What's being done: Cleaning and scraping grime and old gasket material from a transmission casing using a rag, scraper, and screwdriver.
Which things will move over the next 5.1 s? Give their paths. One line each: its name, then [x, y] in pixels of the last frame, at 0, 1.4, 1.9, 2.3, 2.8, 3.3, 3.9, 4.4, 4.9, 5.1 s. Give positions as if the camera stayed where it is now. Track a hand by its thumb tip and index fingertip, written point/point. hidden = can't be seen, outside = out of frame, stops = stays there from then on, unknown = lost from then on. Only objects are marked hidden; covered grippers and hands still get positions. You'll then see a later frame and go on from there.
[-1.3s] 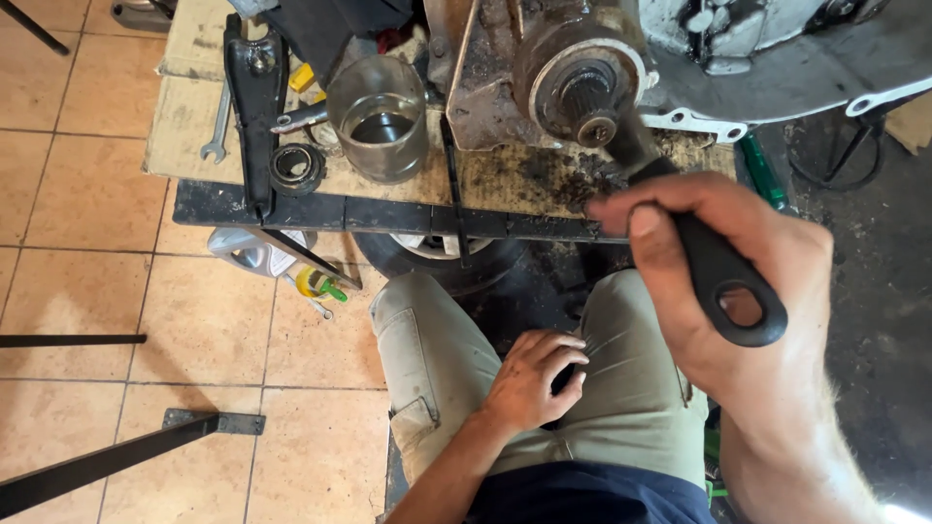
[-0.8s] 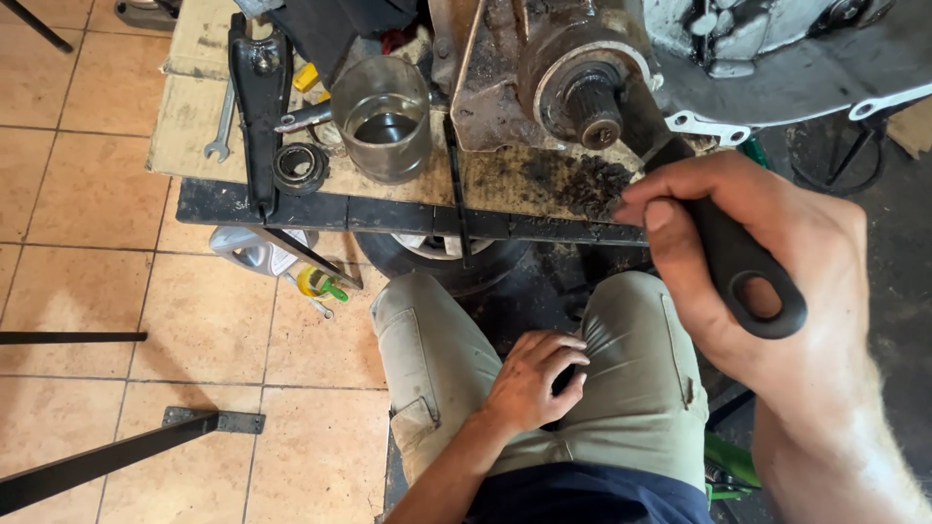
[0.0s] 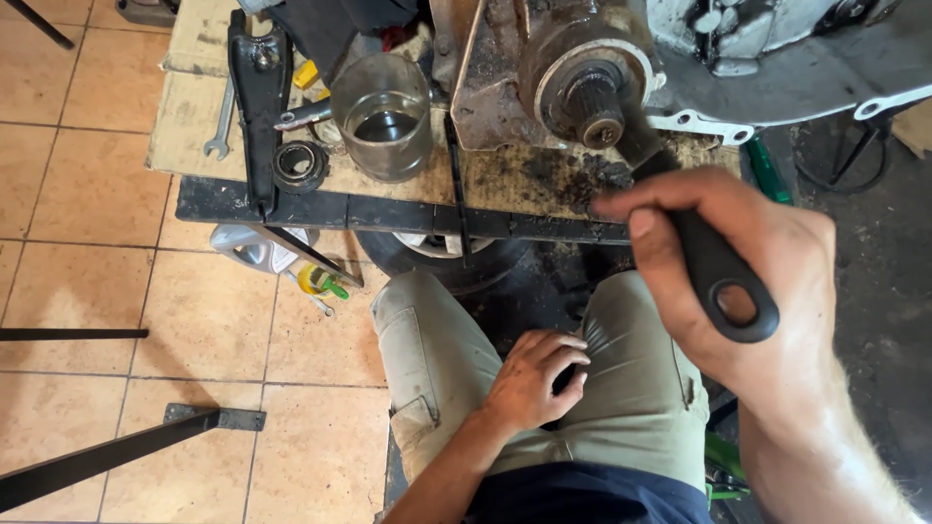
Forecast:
black-handled metal scraper: [681, 218] [586, 245] [595, 271] [594, 217] [568, 212] [566, 215] [585, 209] [546, 218] [511, 225] [498, 217]
left hand: [584, 375]/[586, 364] [580, 382]/[577, 353] [568, 350]/[567, 329] [478, 217]/[439, 159] [469, 192]/[453, 139] [471, 199]/[455, 142] [467, 198]/[456, 146] [471, 205]/[455, 147] [467, 199]/[457, 145] [466, 198]/[454, 143]
right hand: [634, 220]/[618, 211] [526, 310]/[543, 213] [615, 329]/[561, 268] [594, 239]/[596, 212] [575, 225]/[577, 205] [573, 227]/[575, 204] [590, 220]/[585, 189] [558, 230]/[552, 199] [519, 243]/[518, 208] [508, 239]/[505, 205]

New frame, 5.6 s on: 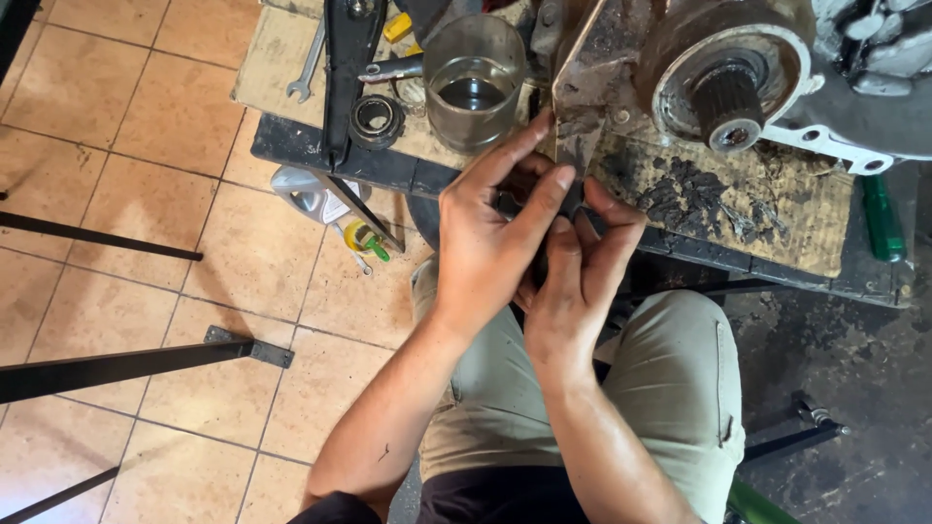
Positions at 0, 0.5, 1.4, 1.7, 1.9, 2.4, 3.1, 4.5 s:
black-handled metal scraper: [569, 201] [571, 206] [568, 207] [569, 197] [563, 202] [571, 198] [582, 160] [593, 201]
left hand: [565, 172]/[546, 117] [567, 171]/[522, 100] [563, 169]/[512, 99] [565, 159]/[509, 87] [559, 163]/[501, 93] [568, 153]/[513, 88] [577, 119]/[516, 44] [588, 167]/[517, 97]
right hand: [566, 231]/[577, 197] [570, 234]/[583, 207] [569, 233]/[582, 208] [571, 227]/[582, 199] [565, 228]/[577, 203] [573, 221]/[585, 195] [577, 200]/[596, 168] [593, 235]/[608, 208]

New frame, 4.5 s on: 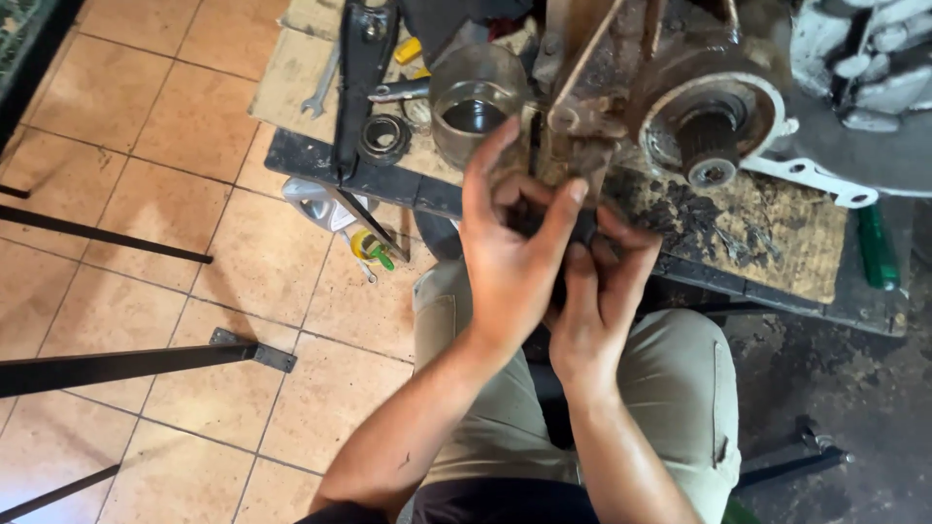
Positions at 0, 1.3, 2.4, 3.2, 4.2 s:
black-handled metal scraper: [584, 224] [737, 356] [566, 239] [568, 237] [593, 223]
left hand: [579, 192]/[513, 125] [652, 402]/[657, 375] [550, 233]/[553, 230] [555, 233]/[553, 230] [579, 222]/[577, 229]
right hand: [585, 256]/[600, 231] [725, 368]/[735, 344] [558, 270]/[560, 222] [568, 271]/[575, 214] [593, 259]/[587, 206]

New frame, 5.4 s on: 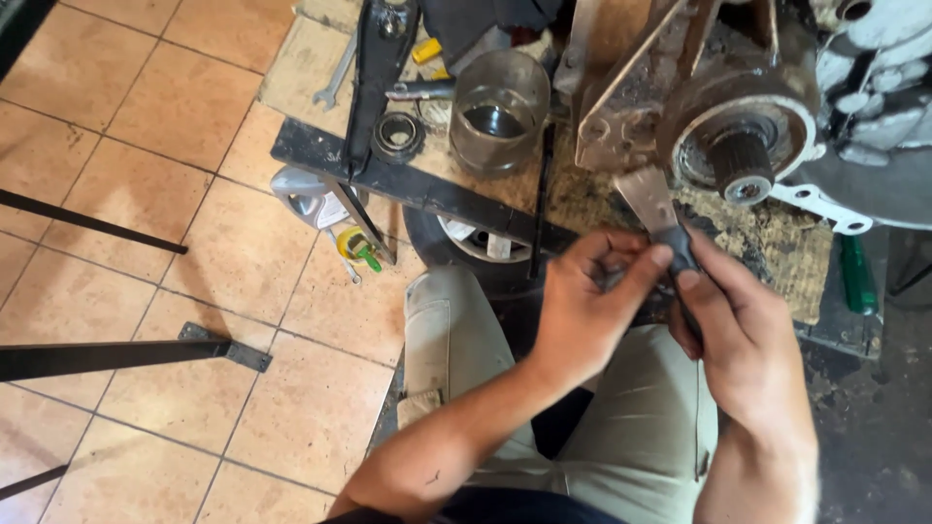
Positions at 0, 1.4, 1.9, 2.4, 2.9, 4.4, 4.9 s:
black-handled metal scraper: [676, 250] [623, 218] [612, 206] [612, 212] [611, 197] [631, 212] [631, 212]
green-handled screwdriver: [852, 250] [852, 250] [852, 250] [852, 250] [852, 250] [889, 446] [813, 349]
left hand: [663, 258]/[653, 259] [618, 250]/[614, 211] [592, 235]/[605, 199] [607, 246]/[600, 208] [602, 231]/[599, 200] [718, 326]/[737, 312] [716, 264]/[758, 273]
right hand: [689, 276]/[668, 227] [614, 357]/[655, 290] [619, 371]/[649, 307] [622, 378]/[653, 314] [620, 391]/[649, 326] [850, 466]/[835, 414] [887, 440]/[844, 407]

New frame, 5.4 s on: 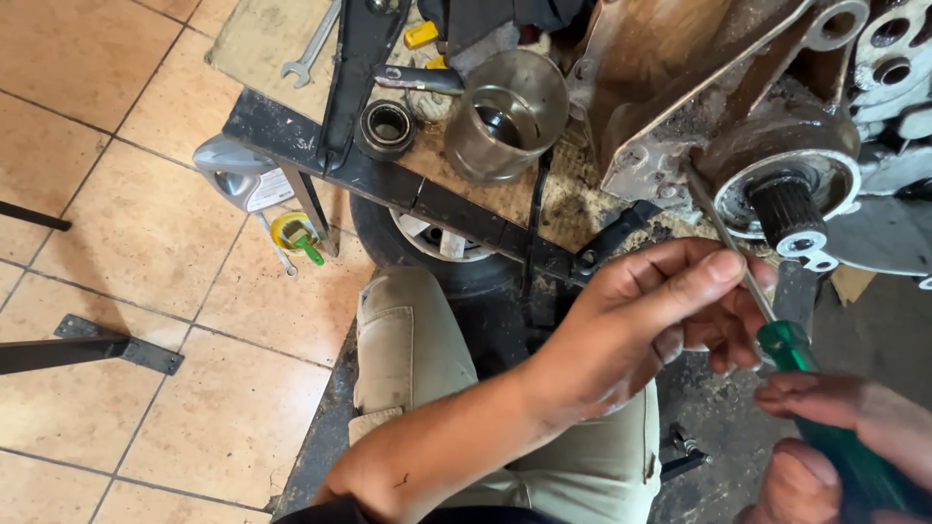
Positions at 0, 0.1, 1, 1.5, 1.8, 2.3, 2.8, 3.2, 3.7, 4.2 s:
green-handled screwdriver: [781, 338] [778, 341] [758, 362] [739, 347] [739, 340] [766, 362] [734, 334] [720, 348] [732, 335] [725, 330]
left hand: [728, 274]/[770, 286] [722, 271]/[765, 285] [718, 293]/[731, 310] [723, 279]/[747, 287] [713, 273]/[736, 283] [729, 290]/[754, 303] [703, 271]/[729, 275] [713, 271]/[731, 290] [708, 264]/[728, 275] [707, 255]/[727, 270]
right hand: [767, 420]/[752, 400] [734, 404]/[720, 354] [802, 448]/[842, 465] [732, 346]/[735, 400] [747, 444]/[749, 502] [771, 441]/[792, 471] [763, 410]/[753, 515] [736, 404]/[774, 453] [786, 462]/[769, 482] [758, 460]/[765, 455]

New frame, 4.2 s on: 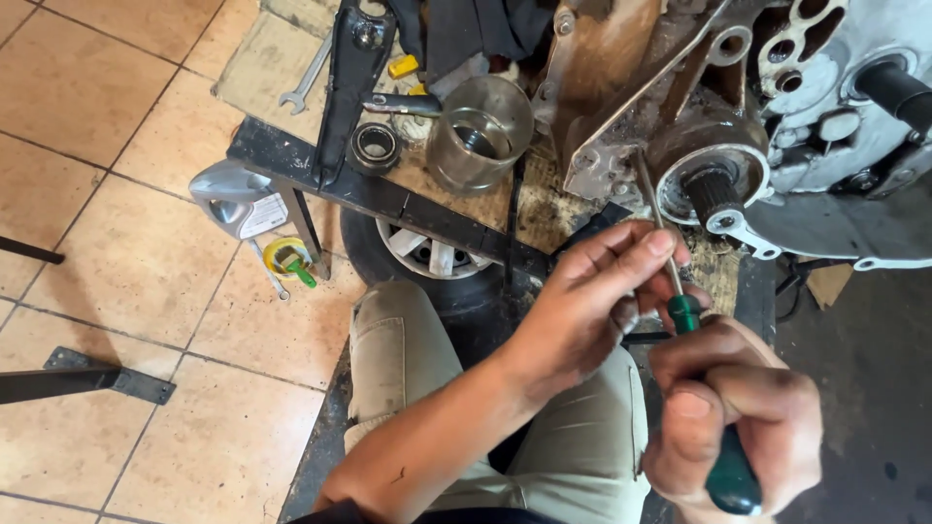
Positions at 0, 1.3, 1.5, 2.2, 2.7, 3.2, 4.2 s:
green-handled screwdriver: [683, 309] [719, 292] [700, 333] [639, 319] [662, 298] [680, 298] [682, 309]
left hand: [660, 243]/[679, 256] [677, 245]/[701, 253] [668, 276]/[685, 286] [623, 254]/[644, 264] [628, 237]/[650, 252] [640, 240]/[664, 253] [645, 250]/[665, 261]
right hand: [701, 397]/[713, 401] [815, 363]/[811, 375] [795, 400]/[769, 420] [661, 411]/[665, 409] [718, 361]/[726, 371] [755, 362]/[766, 373] [756, 387]/[771, 394]

